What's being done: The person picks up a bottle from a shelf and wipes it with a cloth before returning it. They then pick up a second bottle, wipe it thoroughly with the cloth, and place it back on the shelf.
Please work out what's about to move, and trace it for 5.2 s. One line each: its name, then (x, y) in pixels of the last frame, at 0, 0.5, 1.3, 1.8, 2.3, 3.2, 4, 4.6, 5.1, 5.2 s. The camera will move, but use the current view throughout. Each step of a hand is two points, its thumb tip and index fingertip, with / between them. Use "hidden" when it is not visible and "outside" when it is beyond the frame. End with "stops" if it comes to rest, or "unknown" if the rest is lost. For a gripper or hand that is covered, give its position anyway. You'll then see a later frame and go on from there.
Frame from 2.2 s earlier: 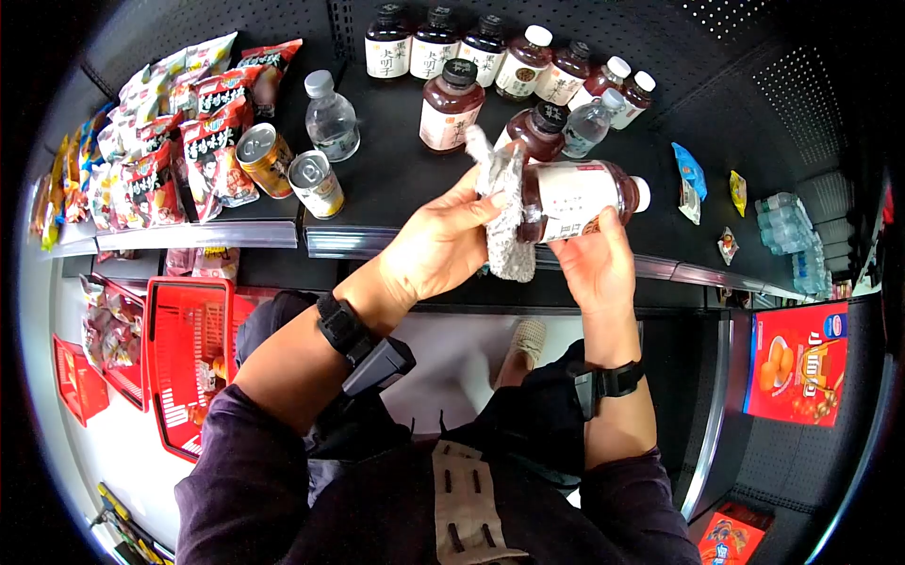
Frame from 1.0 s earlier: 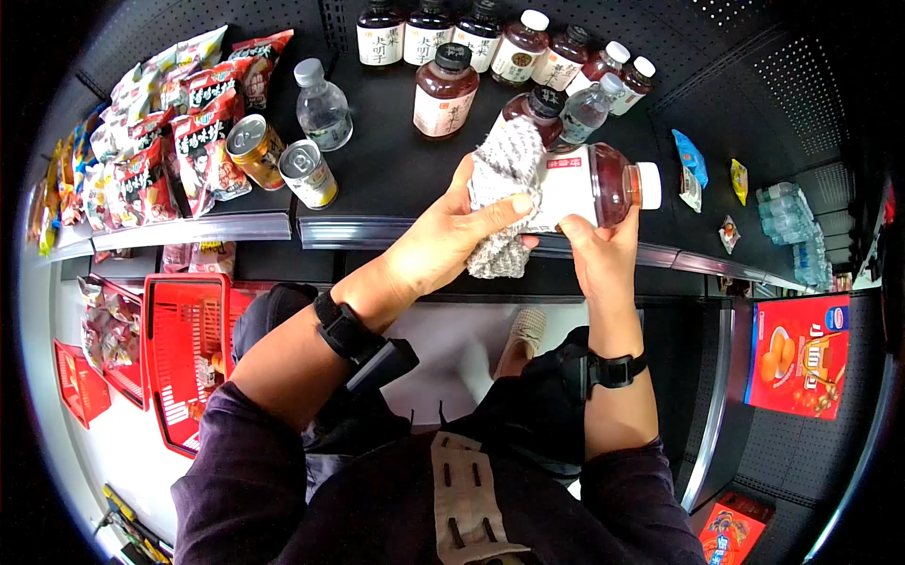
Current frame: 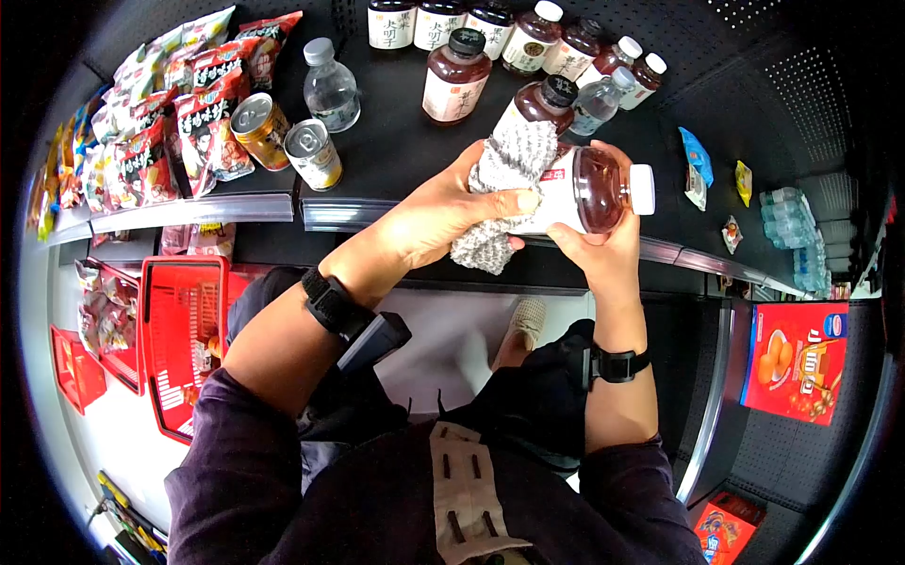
white-capped bottle of dark red drink: (571, 189) (587, 191) (584, 196) (578, 190) (580, 177) (617, 177) (586, 162) (583, 188) (551, 200) (550, 200)
gray and white striped cloth: (502, 194) (492, 197) (500, 199) (507, 193) (503, 182) (522, 202) (533, 183) (510, 199) (489, 228) (488, 225)
left hand: (531, 195)/(526, 152) (524, 186)/(534, 155) (526, 179)/(539, 154) (532, 198)/(530, 154) (526, 182)/(525, 137) (546, 190)/(550, 156) (547, 212)/(524, 155) (533, 180)/(542, 163) (493, 168)/(525, 177) (494, 168)/(523, 177)
right hand: (543, 229)/(593, 145) (583, 227)/(614, 140) (581, 239)/(618, 129) (548, 240)/(589, 139) (564, 213)/(604, 121) (640, 197)/(621, 143) (604, 162)/(587, 132) (604, 201)/(584, 135) (529, 242)/(562, 145) (525, 244)/(562, 145)

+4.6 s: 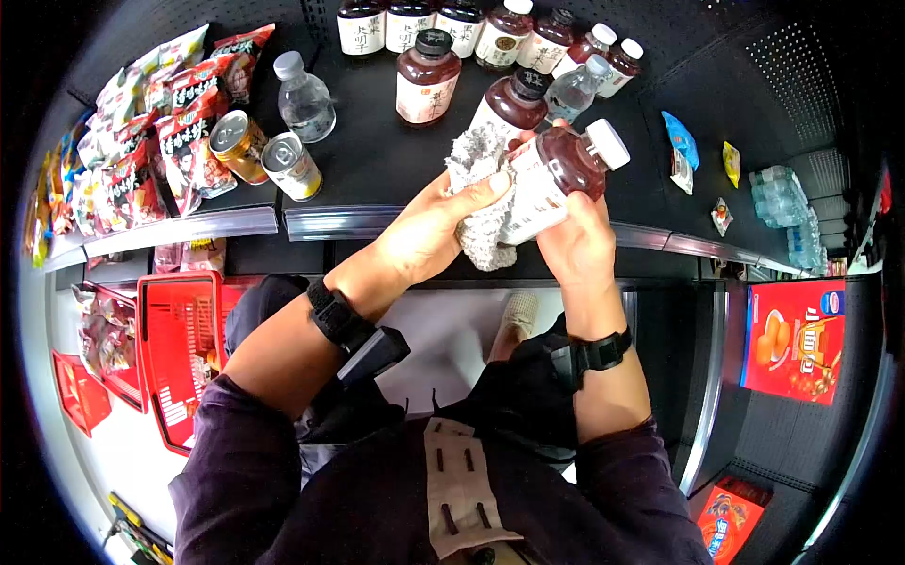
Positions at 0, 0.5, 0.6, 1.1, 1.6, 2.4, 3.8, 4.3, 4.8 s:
white-capped bottle of dark red drink: (554, 181) (521, 196) (520, 197) (552, 191) (485, 226) (452, 235) (454, 217) (457, 267) (468, 209)
gray and white striped cloth: (482, 198) (466, 227) (465, 224) (463, 207) (472, 202) (386, 137) (419, 158) (409, 163) (417, 184)
left hand: (501, 177)/(514, 158) (465, 167)/(499, 173) (467, 167)/(497, 174) (472, 160)/(493, 166) (497, 203)/(504, 166) (409, 138)/(439, 97) (439, 143)/(451, 106) (422, 137)/(489, 111) (422, 129)/(482, 136)
right hand: (575, 193)/(554, 127) (501, 240)/(530, 139) (497, 241)/(529, 140) (577, 207)/(567, 119) (463, 244)/(480, 174) (506, 257)/(434, 210) (445, 271)/(475, 184) (479, 327)/(442, 226) (449, 262)/(487, 163)

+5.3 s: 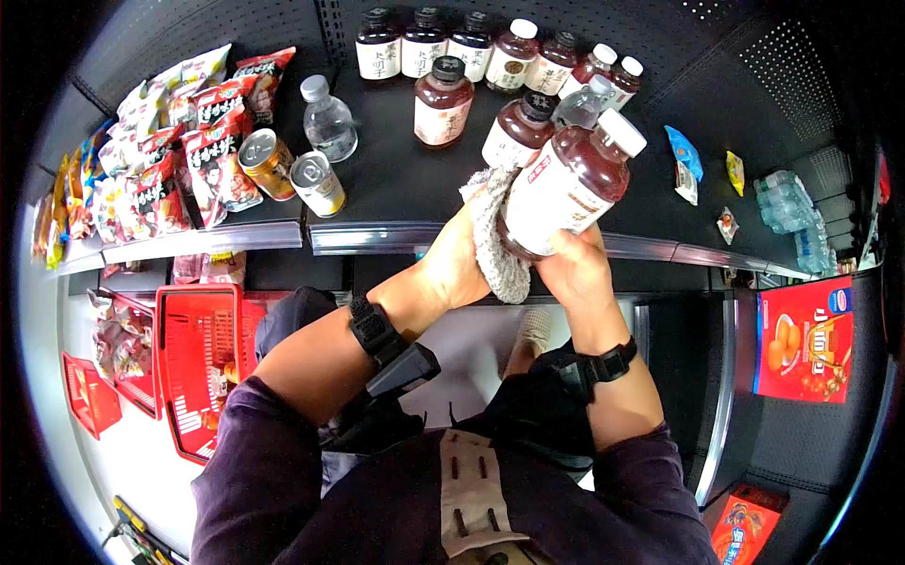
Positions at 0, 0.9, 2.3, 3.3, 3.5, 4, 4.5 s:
white-capped bottle of dark red drink: (567, 186) (552, 202) (608, 172) (627, 113) stops
black-capped bottle of dark red drink: (518, 134) (518, 134) (518, 134) (518, 134) (518, 134) (522, 132) (529, 151)
gray and white striped cloth: (495, 234) (478, 220) (456, 190) (454, 167) (455, 167) (465, 168) (451, 153)
left hand: (498, 176)/(538, 177) (486, 164)/(518, 168) (432, 173)/(447, 149) (434, 142)/(450, 137) (430, 146)/(454, 136) (435, 156)/(454, 141) (408, 152)/(439, 128)
right hand: (549, 235)/(545, 167) (570, 227)/(560, 148) (590, 166)/(628, 149) (599, 153)/(609, 134) (574, 148)/(582, 131) (500, 166)/(533, 127) (532, 164)/(532, 140)

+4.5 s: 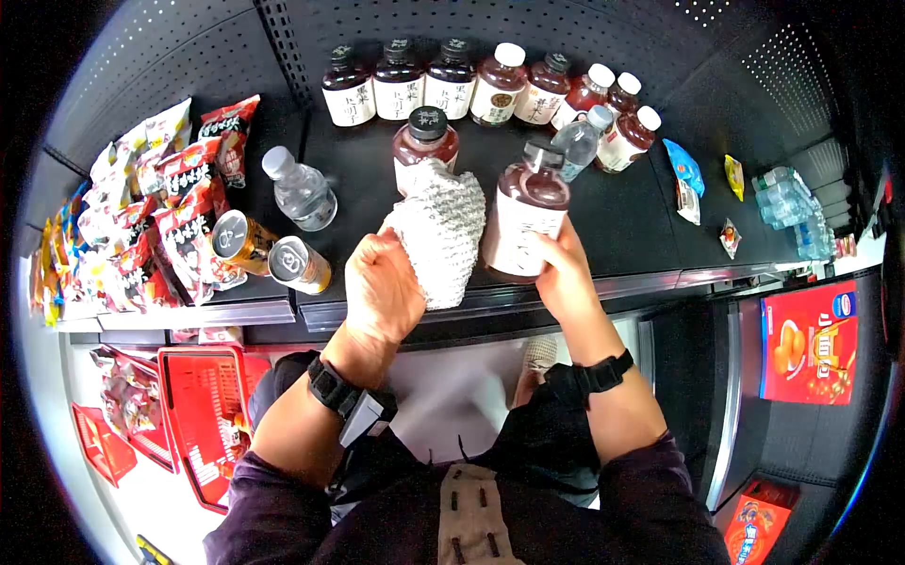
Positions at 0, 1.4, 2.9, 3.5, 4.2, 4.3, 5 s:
black-capped bottle of dark red drink: (526, 215) (560, 269) (465, 301) (451, 278) (453, 296) stops
gray and white striped cloth: (440, 233) (476, 266) (433, 247) (382, 237) (369, 244) (372, 240) (387, 246)
left hand: (391, 238)/(424, 202) (483, 262)/(480, 235) (438, 242)/(461, 223) (384, 211)/(409, 199) (362, 227)/(401, 198) (361, 221)/(406, 202) (374, 213)/(412, 205)
right hand: (531, 234)/(528, 197) (589, 294)/(539, 245) (482, 304)/(465, 281) (460, 349)/(478, 262) (534, 291)/(454, 308) (531, 285)/(452, 306) (467, 365)/(468, 279)

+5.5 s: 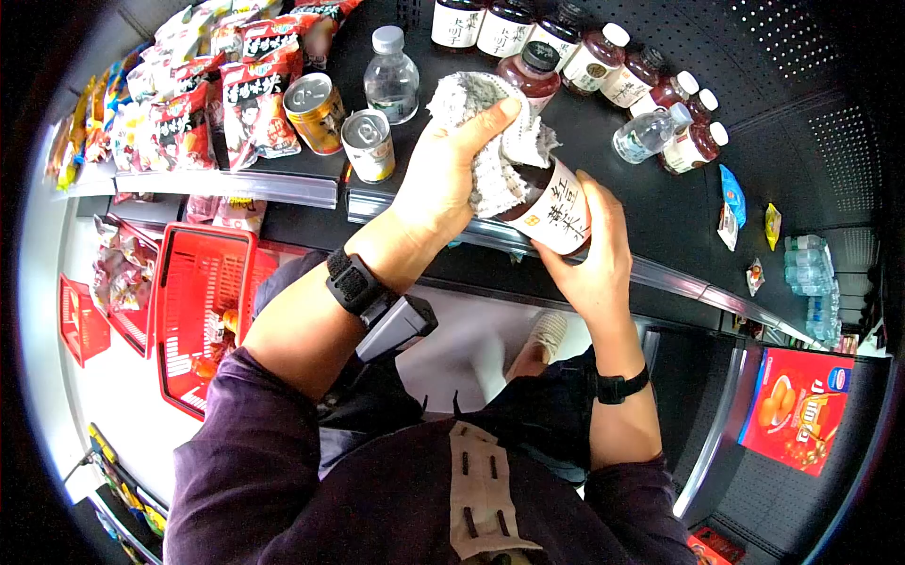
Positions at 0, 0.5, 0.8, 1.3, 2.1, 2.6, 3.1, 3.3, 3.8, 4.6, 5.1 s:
black-capped bottle of dark red drink: (543, 201) (557, 198) (565, 201) (569, 177) (560, 152) (592, 265) (606, 233) (612, 226) (621, 229) (623, 214) (629, 209)
gray and white striped cloth: (493, 137) (477, 142) (514, 142) (525, 191) (520, 190) (534, 262) (540, 226) (539, 242) (538, 271) (552, 222) (503, 140)
left hand: (509, 103)/(520, 99) (484, 105)/(509, 114) (470, 89)/(546, 100) (547, 179)/(574, 160) (559, 180)/(579, 158) (565, 223)/(592, 233) (575, 183)/(593, 205) (570, 183)/(601, 224) (558, 185)/(601, 241) (575, 237)/(569, 226) (455, 103)/(510, 111)
right hand: (549, 238)/(586, 174) (600, 231)/(602, 186) (562, 241)/(604, 175) (535, 261)/(580, 175) (552, 242)/(619, 166) (663, 233)/(612, 162) (629, 203)/(647, 184) (636, 202)/(661, 186) (630, 251)/(662, 161) (671, 195)/(655, 183) (689, 203)/(651, 181)

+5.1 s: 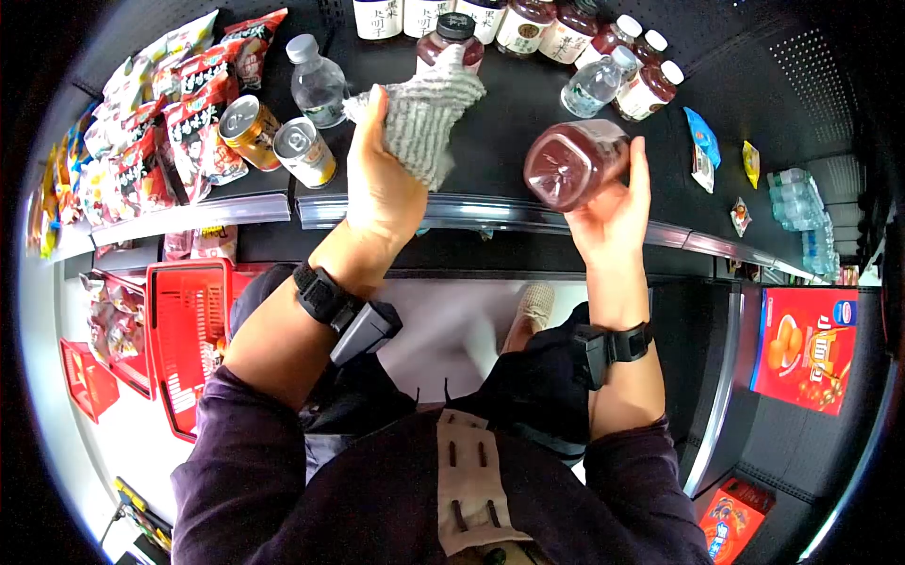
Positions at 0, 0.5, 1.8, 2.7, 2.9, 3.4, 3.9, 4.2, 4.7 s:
black-capped bottle of dark red drink: (577, 162) (570, 175) (473, 147) (468, 166) (457, 189) (471, 188) (449, 185) (469, 171) (484, 163)
gray and white striped cloth: (424, 117) (504, 166) (417, 151) (400, 142) (393, 135) (374, 120) (382, 125) (399, 125) (430, 142)
left hand: (367, 93)/(428, 87) (527, 184)/(545, 197) (399, 102)/(467, 99) (455, 122)/(458, 109) (403, 99)/(440, 100) (361, 90)/(421, 83) (402, 93)/(418, 87) (416, 93)/(429, 90) (406, 112)/(480, 97)
right hand: (642, 143)/(597, 129) (605, 152)/(594, 123) (471, 215)/(518, 112) (456, 235)/(502, 118) (458, 254)/(480, 139) (551, 149)/(434, 181) (459, 236)/(458, 130) (502, 202)/(466, 152) (466, 240)/(511, 143)

